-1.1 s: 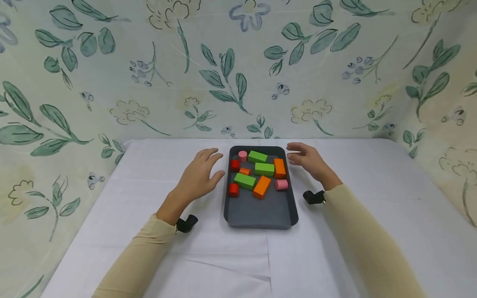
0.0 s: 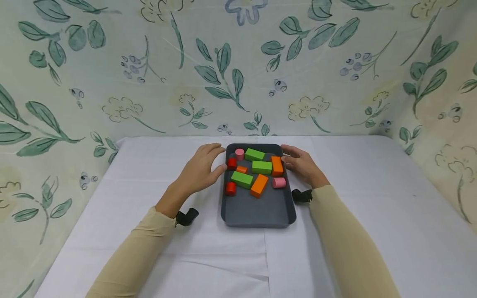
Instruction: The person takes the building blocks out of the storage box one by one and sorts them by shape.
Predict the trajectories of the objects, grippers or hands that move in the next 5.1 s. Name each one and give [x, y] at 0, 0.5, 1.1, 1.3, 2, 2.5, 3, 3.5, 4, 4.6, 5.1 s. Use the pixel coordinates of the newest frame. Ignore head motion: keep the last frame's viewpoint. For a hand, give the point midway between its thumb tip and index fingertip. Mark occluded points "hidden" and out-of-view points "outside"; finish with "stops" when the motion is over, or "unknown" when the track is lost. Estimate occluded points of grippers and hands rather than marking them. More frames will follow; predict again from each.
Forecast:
orange rectangular block: [277, 166] [277, 166] [277, 166] [277, 166] [278, 165] [273, 160] [264, 149] [221, 147] [197, 147] [210, 159] [212, 161]
left hand: [228, 158] [249, 138] [273, 151] [276, 154] [281, 165] [277, 161] [269, 149] [226, 147] [201, 147] [214, 158] [215, 161]

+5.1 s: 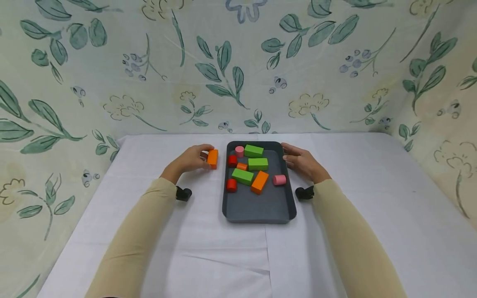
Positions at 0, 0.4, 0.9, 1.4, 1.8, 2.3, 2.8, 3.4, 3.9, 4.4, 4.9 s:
left hand: [216, 159] [215, 159] [216, 160] [215, 142] [237, 150] [250, 176] [248, 177] [250, 176] stops

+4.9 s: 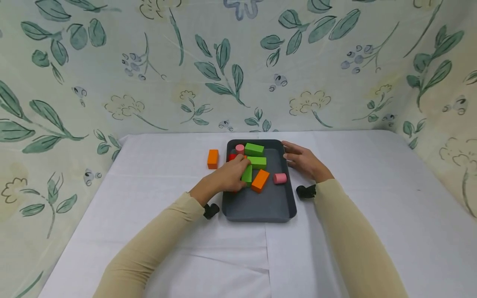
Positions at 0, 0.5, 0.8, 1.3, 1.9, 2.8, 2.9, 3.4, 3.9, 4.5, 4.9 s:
green rectangular block: [247, 175] [248, 175] [250, 175] [243, 164] [195, 160] [190, 156] [193, 156] [199, 157] stops
left hand: [253, 175] [254, 176] [256, 175] [249, 164] [200, 160] [194, 155] [197, 155] [204, 157] [205, 157] [204, 153] [225, 147]

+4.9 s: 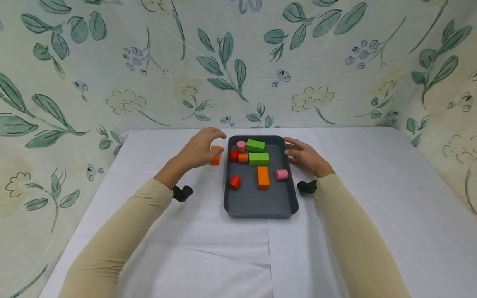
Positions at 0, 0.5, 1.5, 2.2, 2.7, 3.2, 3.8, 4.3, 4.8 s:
orange rectangular block: [263, 177] [263, 177] [264, 177] [263, 176] [259, 162] [226, 158] [178, 147] [173, 149] [180, 152]
left hand: [227, 144] [269, 148] [271, 177] [269, 177] [265, 163] [233, 158] [182, 148] [176, 148] [184, 150]

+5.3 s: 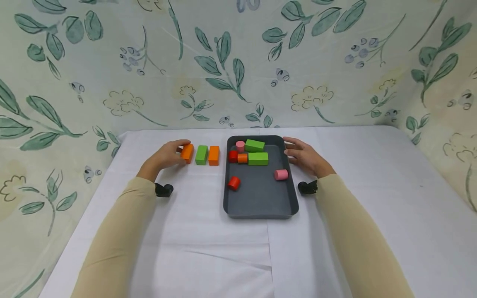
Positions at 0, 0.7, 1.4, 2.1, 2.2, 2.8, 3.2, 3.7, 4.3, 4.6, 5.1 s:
green rectangular block: [258, 158] [258, 158] [258, 158] [258, 158] [258, 158] [258, 158] [260, 158] [264, 159] [264, 160] [264, 161] [267, 164]
left hand: [192, 152] [191, 154] [192, 154] [206, 129] [223, 135] [264, 145] [264, 155] [265, 158] [269, 159] [269, 162] [272, 164]

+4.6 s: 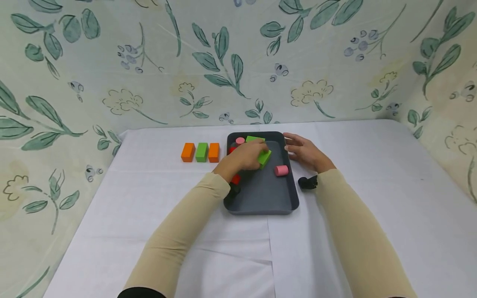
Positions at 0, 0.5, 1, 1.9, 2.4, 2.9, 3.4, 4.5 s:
green rectangular block: [264, 157] [267, 160] [267, 160] [266, 156] [261, 157] [245, 156] [201, 156] [170, 151]
left hand: [269, 159] [272, 160] [273, 161] [273, 156] [268, 156] [251, 155] [206, 156] [174, 150]

